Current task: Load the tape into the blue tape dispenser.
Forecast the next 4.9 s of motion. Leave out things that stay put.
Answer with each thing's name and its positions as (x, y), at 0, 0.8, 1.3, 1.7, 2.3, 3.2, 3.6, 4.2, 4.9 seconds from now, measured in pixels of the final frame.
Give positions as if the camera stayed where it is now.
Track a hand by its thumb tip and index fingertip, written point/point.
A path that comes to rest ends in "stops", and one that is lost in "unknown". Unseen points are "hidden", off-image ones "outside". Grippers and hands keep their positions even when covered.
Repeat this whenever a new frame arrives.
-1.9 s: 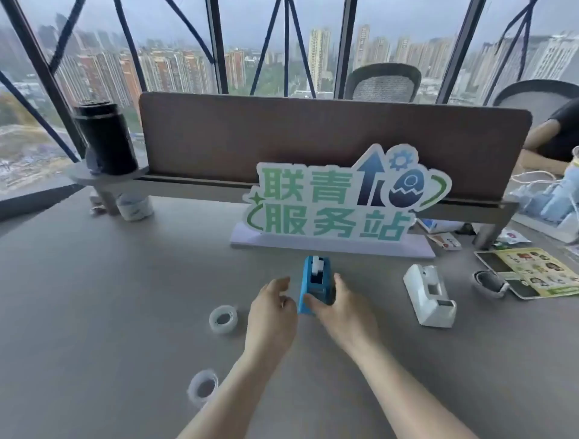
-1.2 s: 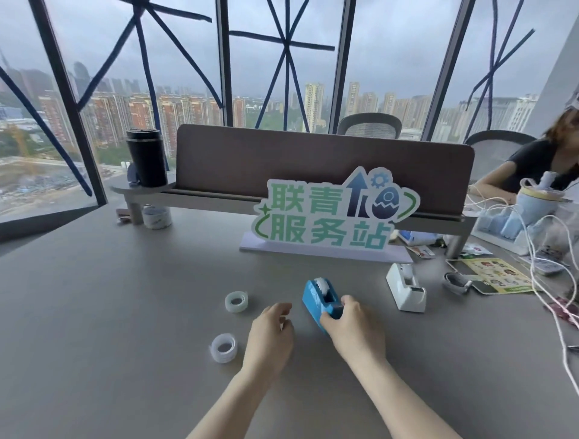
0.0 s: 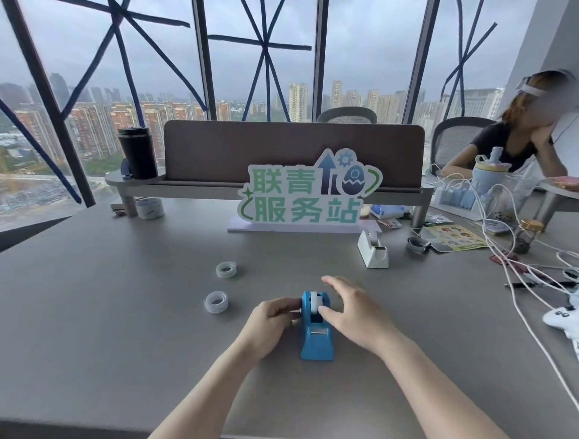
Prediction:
clear tape roll with white core: (216, 301) (216, 301) (216, 301) (216, 301) (217, 300) (303, 281) (318, 282) (321, 291) (316, 297)
thin whitish tape roll: (316, 301) (314, 287) (292, 293) (241, 323) (237, 326) stops
white plastic spindle: hidden hidden (298, 292) (282, 294) (275, 296) (315, 281) (325, 281) hidden hidden
left hand: (286, 325)/(306, 305) (303, 294)/(304, 286) (297, 293)/(300, 284) (251, 332)/(250, 312) (225, 302)/(212, 283) (312, 282)/(313, 277) (321, 289)/(326, 283) (325, 295)/(318, 287) (308, 292)/(312, 289)
right hand: (319, 306)/(322, 277) (315, 299)/(311, 281) (296, 297)/(293, 289) (287, 298)/(285, 294) (282, 301)/(273, 294) (316, 287)/(315, 278) (322, 288)/(320, 275) (322, 297)/(325, 282) (315, 295)/(316, 289)

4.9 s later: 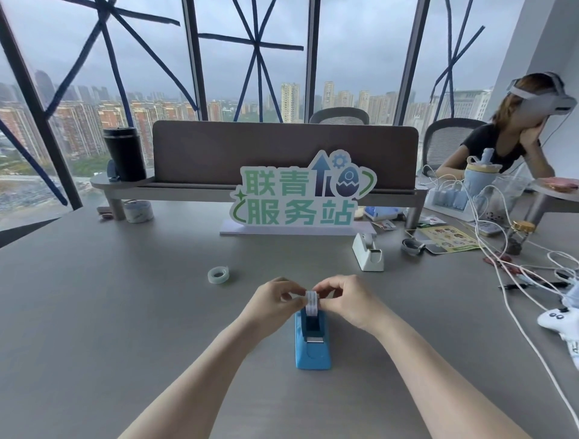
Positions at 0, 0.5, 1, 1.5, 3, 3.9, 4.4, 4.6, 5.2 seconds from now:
blue tape dispenser: (312, 337) (312, 337) (312, 337) (312, 337) (309, 336) (312, 337) (311, 324) (310, 282) (301, 255)
clear tape roll with white core: (311, 303) (312, 308) (313, 310) (312, 310) (313, 314) (313, 314) (311, 304) (310, 266) (302, 242)
left hand: (303, 298)/(308, 296) (304, 296)/(311, 296) (301, 296)/(310, 296) (295, 300)/(309, 298) (293, 314)/(319, 299) (287, 339)/(300, 303) (301, 357)/(296, 299) (298, 311)/(302, 269) (296, 273)/(295, 246)
right hand: (310, 302)/(311, 295) (318, 297)/(315, 295) (314, 296)/(313, 297) (313, 308)/(314, 304) (321, 341)/(328, 354) (338, 348)/(330, 350) (323, 347)/(326, 303) (321, 304)/(322, 268) (310, 267)/(311, 246)

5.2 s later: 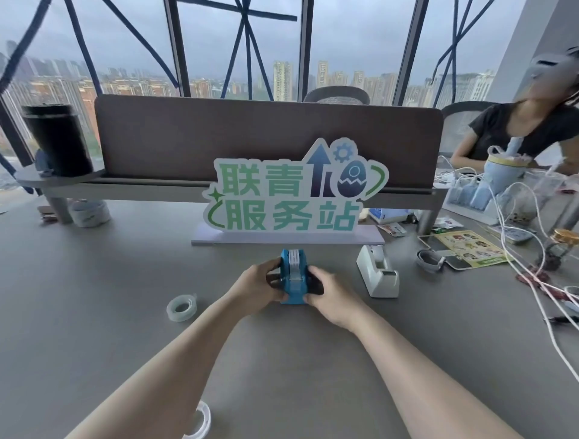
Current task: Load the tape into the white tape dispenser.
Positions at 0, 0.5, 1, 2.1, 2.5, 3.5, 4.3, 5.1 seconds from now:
white tape dispenser: (377, 272) (377, 272) (376, 268) (342, 427) (340, 415) (340, 421) stops
small white tape roll: (377, 253) (377, 253) (377, 253) (342, 392) (340, 386) (344, 377) (282, 395) (253, 397)
left hand: (286, 304)/(285, 263) (301, 304)/(317, 289) (343, 298)/(354, 281) (299, 399)/(324, 375) (296, 401)/(321, 375) (301, 394)/(330, 382) (269, 403)/(274, 390) (231, 404)/(226, 414)
right hand: (304, 295)/(305, 264) (396, 282)/(408, 271) (373, 278)/(392, 282) outside (360, 399)/(359, 349) (343, 392)/(342, 370) (276, 402)/(273, 382) (252, 403)/(250, 377)

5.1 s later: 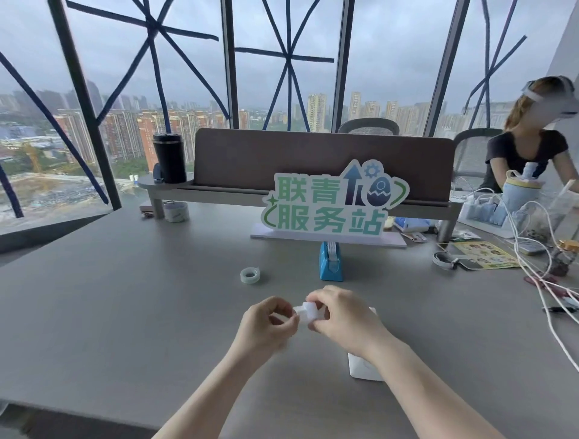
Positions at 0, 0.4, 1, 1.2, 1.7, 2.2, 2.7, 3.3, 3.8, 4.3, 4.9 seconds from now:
greenish clear tape roll: (250, 275) (250, 275) (249, 275) (248, 275) (274, 257) (355, 282) (372, 291) (380, 294) (378, 299) (373, 299) (374, 304)
small white tape roll: (309, 313) (293, 325) (272, 308) stops
white plastic spindle: (299, 311) (250, 310) (235, 285) (232, 284) (255, 277) (346, 282) (365, 292) (374, 293) (373, 299) (370, 299) hidden
left hand: (295, 317)/(293, 320) (250, 312)/(243, 315) (237, 290)/(235, 286) (235, 292)/(235, 284) (256, 281)/(254, 279) (346, 290)/(342, 284) (369, 304)/(365, 296) (374, 300)/(375, 297) (371, 307)/(372, 303) (370, 307)/(373, 303) (352, 301)/(356, 294)
right hand: (309, 315)/(307, 303) (295, 320)/(294, 317) (256, 276)/(247, 269) (250, 278)/(247, 273) (275, 259)/(277, 265) (358, 281)/(356, 290) (374, 291)/(372, 276) (383, 300)/(376, 280) (378, 305)/(374, 286) (373, 307)/(370, 285) (372, 302)/(371, 300)

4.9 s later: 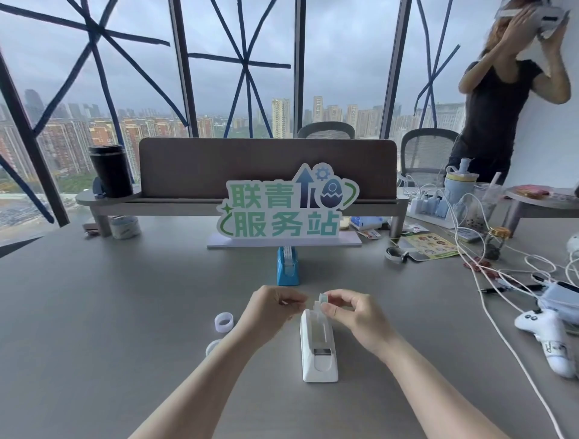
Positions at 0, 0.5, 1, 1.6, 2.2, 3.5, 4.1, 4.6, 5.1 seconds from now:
greenish clear tape roll: (323, 306) (316, 315) (318, 317) (318, 322) stops
left hand: (303, 305)/(307, 298) (306, 313)/(308, 308) (309, 312)/(312, 308) (308, 312)/(313, 310) (306, 311)/(314, 307) (298, 312)/(313, 307) (314, 366)/(312, 302) (320, 372)/(315, 301) (321, 372)/(318, 302)
right hand: (320, 304)/(320, 302) (316, 303)/(315, 312) (317, 305)/(318, 315) (317, 306)/(312, 311) (330, 307)/(322, 309) (322, 322)/(319, 317) (323, 325)/(324, 328) (328, 342)/(331, 348) (334, 363)/(337, 370)

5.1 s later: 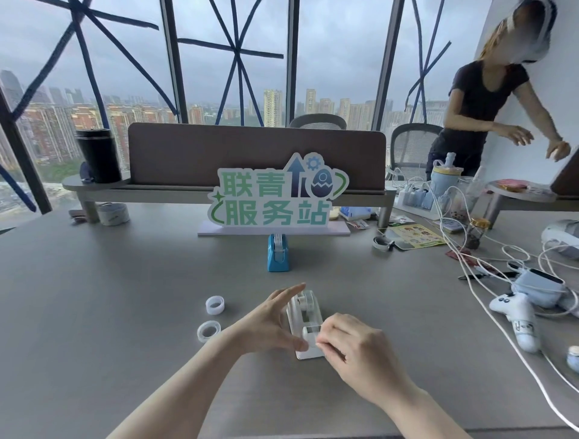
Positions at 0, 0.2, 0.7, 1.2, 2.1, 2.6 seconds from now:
white tape dispenser: (307, 326) (306, 325) (307, 325) (309, 325) (319, 255) (318, 249)
greenish clear tape roll: (305, 305) (305, 305) (305, 305) (307, 304) (318, 242) (317, 239)
left hand: (308, 349)/(307, 285) (308, 349)/(305, 283) (307, 349)/(303, 283) (307, 354)/(291, 286) (314, 272)/(312, 269) (312, 261)/(311, 245)
right hand: (321, 339)/(324, 346) (318, 342)/(326, 352) (318, 359)/(329, 368) (335, 336)/(325, 316) (326, 269)/(320, 257) (327, 266)/(323, 251)

